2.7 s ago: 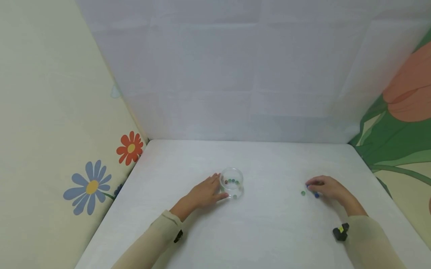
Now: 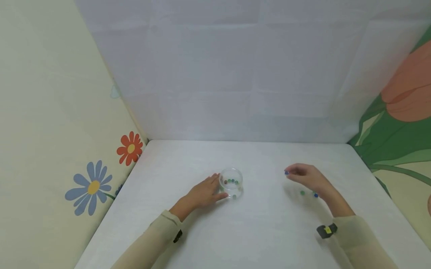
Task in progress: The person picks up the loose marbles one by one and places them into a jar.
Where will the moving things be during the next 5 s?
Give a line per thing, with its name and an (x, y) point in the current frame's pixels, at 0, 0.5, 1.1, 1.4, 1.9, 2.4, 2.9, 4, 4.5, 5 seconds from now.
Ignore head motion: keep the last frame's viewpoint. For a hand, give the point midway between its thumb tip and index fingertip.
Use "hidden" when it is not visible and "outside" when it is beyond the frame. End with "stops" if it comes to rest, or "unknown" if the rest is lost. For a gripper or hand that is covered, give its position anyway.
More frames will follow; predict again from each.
blue glass marble: (286, 173) (280, 172) (273, 172) (269, 171) (261, 172) (256, 173) (245, 175) hidden hidden hidden
right hand: (278, 173) (272, 172) (265, 172) (261, 172) (254, 174) (248, 175) (237, 176) (229, 178) (232, 176) (243, 175)

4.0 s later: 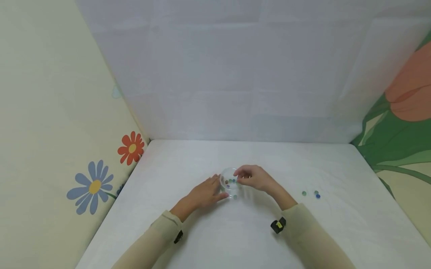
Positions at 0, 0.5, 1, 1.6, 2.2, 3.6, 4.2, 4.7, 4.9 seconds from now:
right hand: (229, 178) (232, 176) (243, 175) (255, 177) (267, 179) (294, 187) (296, 192) stops

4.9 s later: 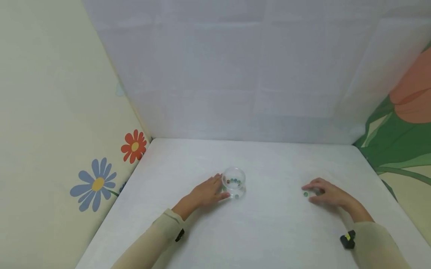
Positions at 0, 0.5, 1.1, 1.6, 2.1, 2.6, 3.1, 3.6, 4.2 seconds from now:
green glass marble: (306, 194) (306, 195) (309, 187) (302, 182) (298, 181) (294, 180) (286, 178) (278, 176) (262, 175)
right hand: (298, 195) (300, 196) (301, 188) (294, 184) (290, 183) (285, 181) (279, 179) (270, 177) (255, 177)

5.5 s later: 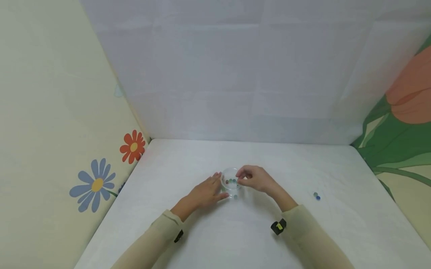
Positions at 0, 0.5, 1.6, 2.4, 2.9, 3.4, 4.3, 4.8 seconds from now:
right hand: (230, 179) (239, 178) (283, 180) (297, 183) (304, 187) (310, 190) (310, 194) (309, 194)

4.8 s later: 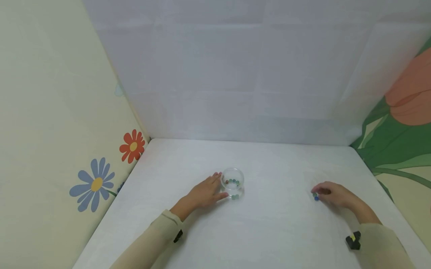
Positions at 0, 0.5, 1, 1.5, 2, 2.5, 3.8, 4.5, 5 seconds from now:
green glass marble: (315, 194) (315, 195) (314, 187) (308, 185) (298, 184) (290, 182) (262, 178) (246, 178) (240, 177)
right hand: (309, 195) (309, 195) (305, 189) (299, 188) (290, 186) (281, 184) (254, 180) (238, 179) (232, 178)

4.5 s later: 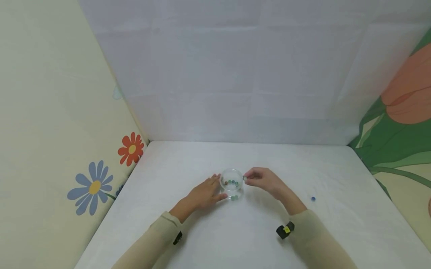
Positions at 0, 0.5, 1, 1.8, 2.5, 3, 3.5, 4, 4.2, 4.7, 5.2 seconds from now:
right hand: (238, 180) (231, 179) (233, 179) (250, 178) (268, 181) (283, 181) (293, 185) (300, 190) (302, 191) (301, 194) (305, 203)

